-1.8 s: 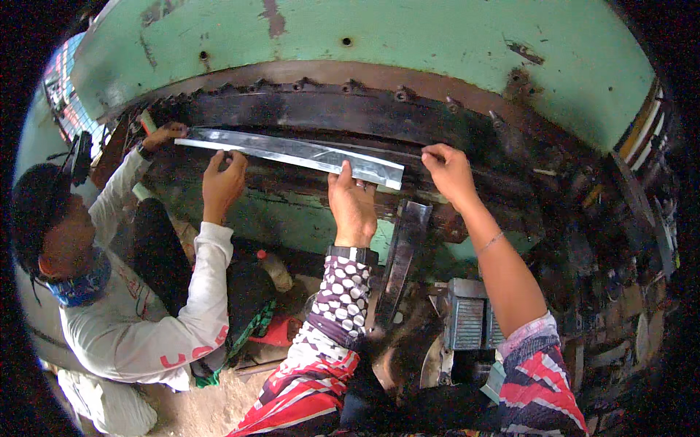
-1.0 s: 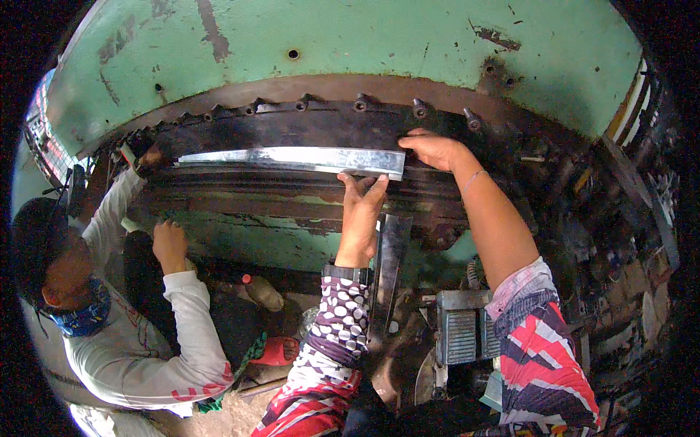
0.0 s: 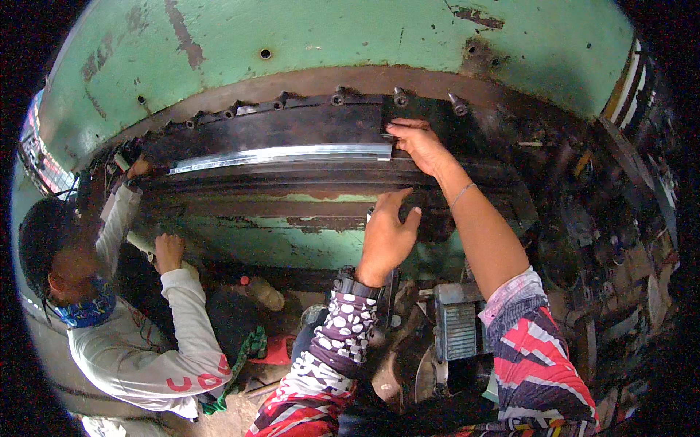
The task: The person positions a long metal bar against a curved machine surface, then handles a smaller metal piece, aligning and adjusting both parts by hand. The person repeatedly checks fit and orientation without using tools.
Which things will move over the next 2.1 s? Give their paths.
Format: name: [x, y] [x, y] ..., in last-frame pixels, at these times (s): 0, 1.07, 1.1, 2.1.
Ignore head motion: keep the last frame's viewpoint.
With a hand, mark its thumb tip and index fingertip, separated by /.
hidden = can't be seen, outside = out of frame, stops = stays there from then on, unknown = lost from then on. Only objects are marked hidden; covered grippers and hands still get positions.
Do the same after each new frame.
long shiny metal channel bar: [279, 154] [252, 139] [254, 136] [263, 142]
left hand: [417, 212]/[409, 190] [477, 337]/[488, 323] [477, 337]/[488, 324] [490, 332]/[500, 319]
right hand: [388, 129]/[386, 125] [348, 101]/[345, 103] [350, 101]/[347, 102] [376, 117]/[369, 112]

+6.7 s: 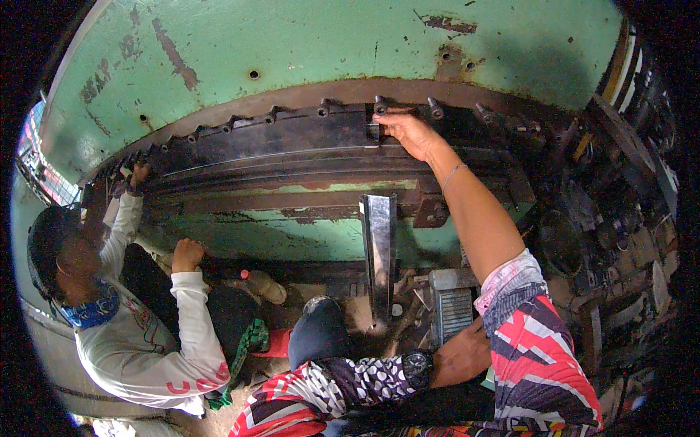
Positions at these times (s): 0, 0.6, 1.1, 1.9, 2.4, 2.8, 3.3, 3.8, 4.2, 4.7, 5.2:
right hand: [376, 114]/[366, 115] [375, 116]/[367, 117] [375, 116]/[371, 117] [406, 116]/[395, 107] [404, 111]/[400, 111] [406, 111]/[397, 108] [404, 109]/[398, 111] [403, 114]/[398, 111] [395, 120]/[392, 118] stops

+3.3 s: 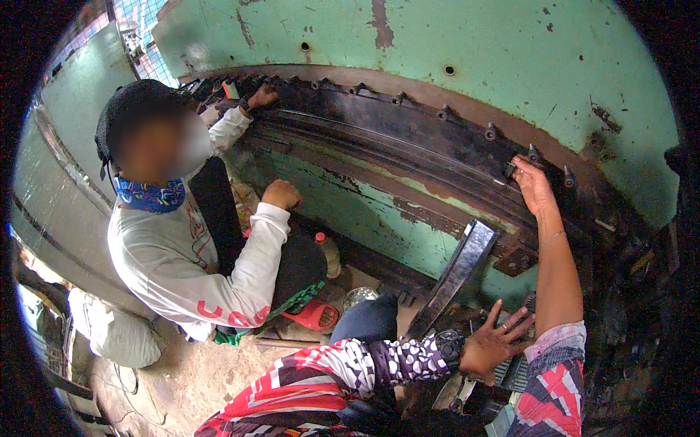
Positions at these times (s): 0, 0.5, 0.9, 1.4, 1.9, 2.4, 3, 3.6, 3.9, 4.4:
long shiny metal channel bar: [396, 140] [394, 137] [394, 141] [397, 142] [397, 142] [398, 139] [396, 148] [381, 164] [359, 182] [358, 188]
short folded sheet metal piece: [502, 422] [502, 422] [502, 422] [502, 422] [502, 422] [502, 422] [502, 422] [502, 422] [502, 422] [514, 394]
left hand: [483, 384]/[533, 339] [492, 372]/[531, 336] [479, 380]/[520, 342] unknown
right hand: [518, 159]/[512, 159] [515, 163]/[511, 159] [507, 166]/[505, 162] [506, 161]/[503, 159] [506, 162]/[503, 159] [507, 160]/[506, 156] [504, 172]/[502, 176] [539, 244]/[537, 248] [531, 340]/[535, 332] [489, 414]/[523, 381]

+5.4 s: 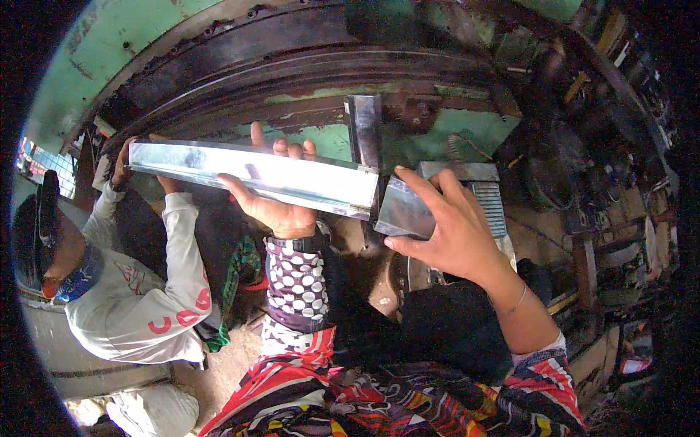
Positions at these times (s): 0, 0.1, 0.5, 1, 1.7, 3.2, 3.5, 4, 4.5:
short folded sheet metal piece: [406, 209] [403, 206] [406, 199] [425, 206] [441, 184] [387, 189] stops
left hand: [215, 179]/[257, 128] [216, 179]/[258, 127] [216, 182]/[261, 130] [219, 176]/[268, 141] [229, 173]/[278, 134] [300, 175]/[364, 155] stops
right hand: [401, 243]/[411, 172] [399, 239]/[408, 170] [398, 227]/[409, 166] [440, 165]/[398, 181] [466, 172]/[446, 165] [429, 190]/[419, 180] stops

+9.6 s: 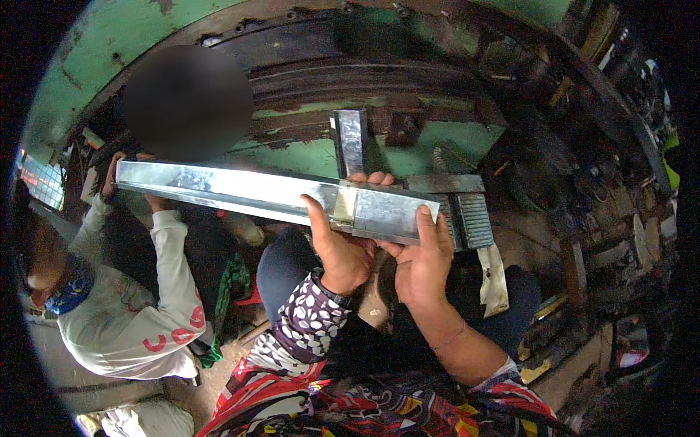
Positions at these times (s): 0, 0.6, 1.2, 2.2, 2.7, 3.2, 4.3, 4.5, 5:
long shiny metal channel bar: [233, 188] [208, 197] [214, 175] [212, 206] [218, 210] [223, 208] [230, 212] stops
short folded sheet metal piece: [395, 216] [363, 203] [128, 220] [84, 253] stops
left hand: [297, 199]/[364, 176] [299, 202]/[324, 187] [338, 197]/[349, 183] [344, 192]/[353, 178] [341, 197]/[348, 183] unknown
right hand: [429, 208]/[413, 200] [425, 177]/[411, 170] [176, 171]/[174, 170] [180, 237]/[176, 210] [300, 237]/[287, 181] [309, 232]/[295, 184] [316, 239]/[303, 186] stops

